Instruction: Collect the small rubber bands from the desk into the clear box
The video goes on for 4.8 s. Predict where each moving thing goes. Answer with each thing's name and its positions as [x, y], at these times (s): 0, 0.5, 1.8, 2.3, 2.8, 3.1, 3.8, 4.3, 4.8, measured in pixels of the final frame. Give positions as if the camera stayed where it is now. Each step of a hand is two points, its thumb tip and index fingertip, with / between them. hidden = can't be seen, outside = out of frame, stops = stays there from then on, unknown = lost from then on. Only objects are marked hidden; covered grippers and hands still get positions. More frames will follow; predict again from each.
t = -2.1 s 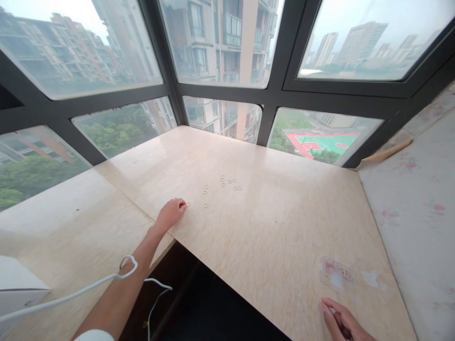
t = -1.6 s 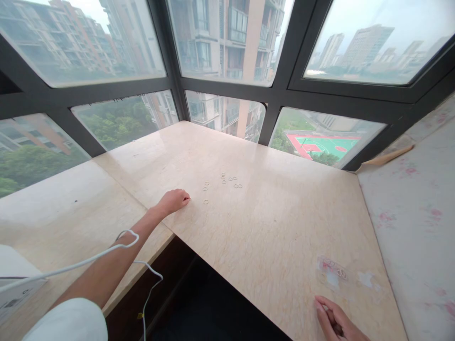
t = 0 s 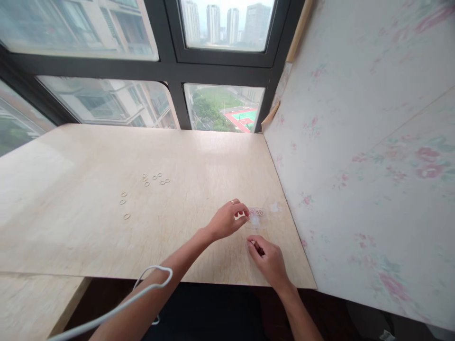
small yellow rubber band: [127, 216] [127, 216] [127, 216] [127, 217] [140, 217] [184, 201] [252, 221] hidden hidden
left hand: [248, 218]/[248, 219] [249, 220]/[252, 220] [193, 219]/[198, 220] [193, 222]/[196, 223] unknown
right hand: [250, 242]/[246, 242] [251, 242]/[248, 242] [166, 240]/[165, 240] [128, 219]/[129, 214] [141, 218]/[141, 220] [180, 202]/[186, 203] [254, 220]/[252, 223] [247, 241]/[247, 241] [246, 245]/[247, 244]

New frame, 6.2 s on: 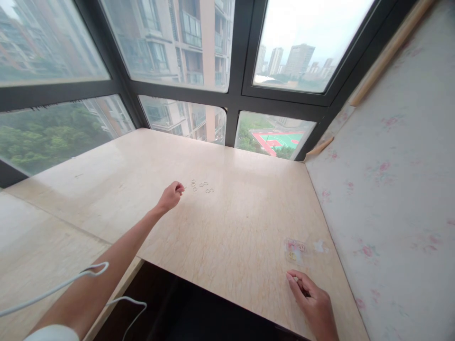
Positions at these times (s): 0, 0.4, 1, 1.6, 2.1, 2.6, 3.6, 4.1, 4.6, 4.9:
small yellow rubber band: [182, 192] [258, 218] [294, 251] hidden hidden hidden hidden hidden hidden hidden
small yellow rubber band: [193, 185] [193, 185] [193, 185] [193, 185] [193, 185] [193, 184] [209, 185] [241, 222] stops
left hand: [182, 189]/[183, 191] [256, 218]/[257, 220] [292, 249]/[298, 250] [243, 229]/[247, 229] [236, 231]/[237, 235] [238, 228]/[239, 234] [230, 219]/[232, 221] [236, 222]/[236, 216] [237, 226]/[244, 225] [237, 225]/[244, 224]
right hand: [289, 278]/[287, 278] [291, 277]/[286, 277] [294, 279]/[287, 277] [277, 274]/[273, 276] [205, 195]/[204, 195] [192, 186]/[194, 186] [208, 183]/[210, 187] [243, 217]/[243, 221] [245, 223]/[245, 227] [247, 224]/[247, 224]

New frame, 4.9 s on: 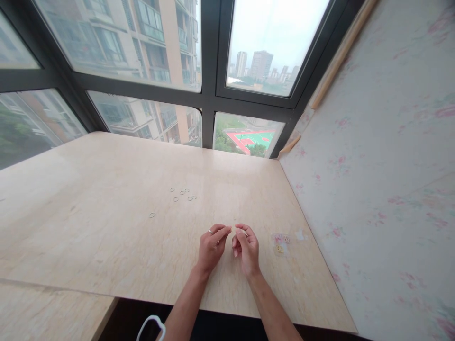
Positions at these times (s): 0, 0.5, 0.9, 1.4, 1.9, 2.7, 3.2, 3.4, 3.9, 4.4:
small yellow rubber band: [233, 228] [233, 231] [235, 233] [234, 232] [235, 233] [278, 267] [288, 247] [281, 248] hidden hidden
left hand: [227, 232]/[234, 229] [228, 233]/[234, 232] [231, 234]/[235, 233] [229, 233]/[235, 231] [229, 233]/[234, 230] [230, 231]/[232, 229] [229, 228]/[229, 230] [228, 228]/[229, 230] [227, 227]/[228, 230] [198, 212]/[198, 207]
right hand: [238, 229]/[236, 228] [236, 234]/[234, 231] [239, 233]/[237, 233] [237, 235]/[235, 232] [239, 235]/[237, 232] [281, 264]/[279, 268] [293, 249]/[288, 246] [293, 250]/[286, 243] [293, 271]/[286, 266] [287, 277]/[282, 276]

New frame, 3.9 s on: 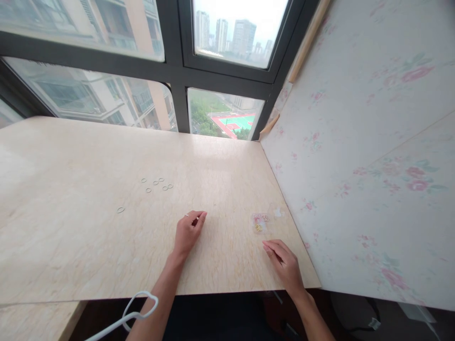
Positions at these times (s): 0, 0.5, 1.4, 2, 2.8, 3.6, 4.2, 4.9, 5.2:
small green rubber band: [149, 190] [149, 190] [148, 192] [158, 192] [259, 206] hidden hidden hidden hidden
left hand: [204, 214]/[206, 216] [174, 202]/[174, 197] [147, 191]/[149, 195] [156, 191]/[159, 193] [261, 208]/[258, 206] [269, 225]/[275, 220] [228, 222]/[231, 219] [210, 220]/[214, 224] [208, 221]/[212, 226]
right hand: [268, 247]/[262, 244] [264, 252]/[260, 252] [264, 250]/[260, 249] [265, 248]/[261, 249] [269, 245]/[262, 248] [269, 245]/[263, 249] [267, 249]/[262, 252] [177, 193]/[175, 189] [171, 188]/[171, 189]

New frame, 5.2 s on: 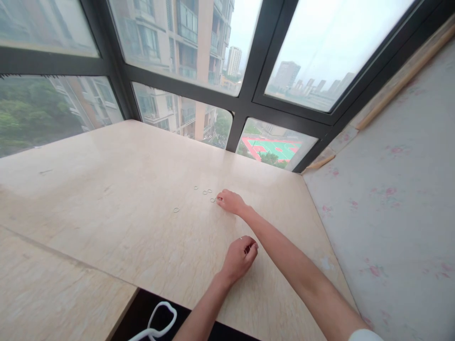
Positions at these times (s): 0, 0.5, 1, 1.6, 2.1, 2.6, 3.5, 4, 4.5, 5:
small green rubber band: [217, 200] [222, 204] [242, 215] [313, 258] [322, 272] hidden hidden hidden hidden hidden
small green rubber band: [176, 210] [176, 210] [176, 210] [176, 210] [176, 210] [176, 210] [174, 212] [178, 208] [251, 221] [324, 277]
left hand: [254, 246]/[256, 253] [254, 248]/[254, 252] [255, 246]/[253, 251] [260, 248]/[256, 252] [261, 247]/[258, 251] [255, 241]/[256, 245] [175, 210]/[180, 201] [175, 212]/[180, 209] [250, 223]/[251, 223] [319, 273]/[327, 278]
right hand: [219, 201]/[217, 201] [221, 208]/[223, 203] [243, 216]/[242, 215] [312, 255]/[308, 255] [329, 276]/[321, 275] [310, 306]/[303, 305] [307, 311]/[301, 303] [312, 310]/[305, 304] [320, 306]/[309, 303] [320, 305]/[310, 301]

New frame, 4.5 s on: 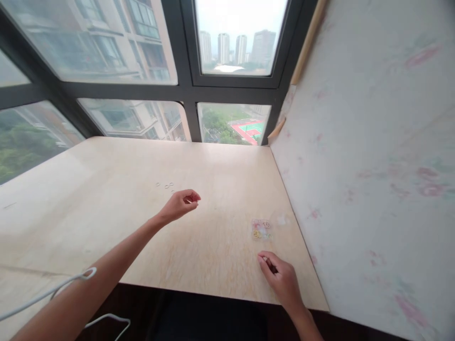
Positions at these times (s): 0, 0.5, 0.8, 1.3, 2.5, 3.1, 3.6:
small green rubber band: [198, 202] [270, 233] [270, 236] hidden hidden hidden hidden
small green rubber band: [173, 191] [173, 191] [173, 191] [173, 191] [173, 193] [184, 196] [235, 214]
left hand: [196, 204]/[198, 203] [264, 231]/[273, 233] [265, 232]/[276, 231] [226, 222]/[231, 220] [190, 215]/[195, 211] stops
right hand: [261, 258]/[258, 259] [263, 258]/[259, 257] [263, 258]/[259, 257] [262, 259]/[259, 260] [171, 196]/[173, 193] [184, 199]/[184, 197] [233, 211]/[240, 212]

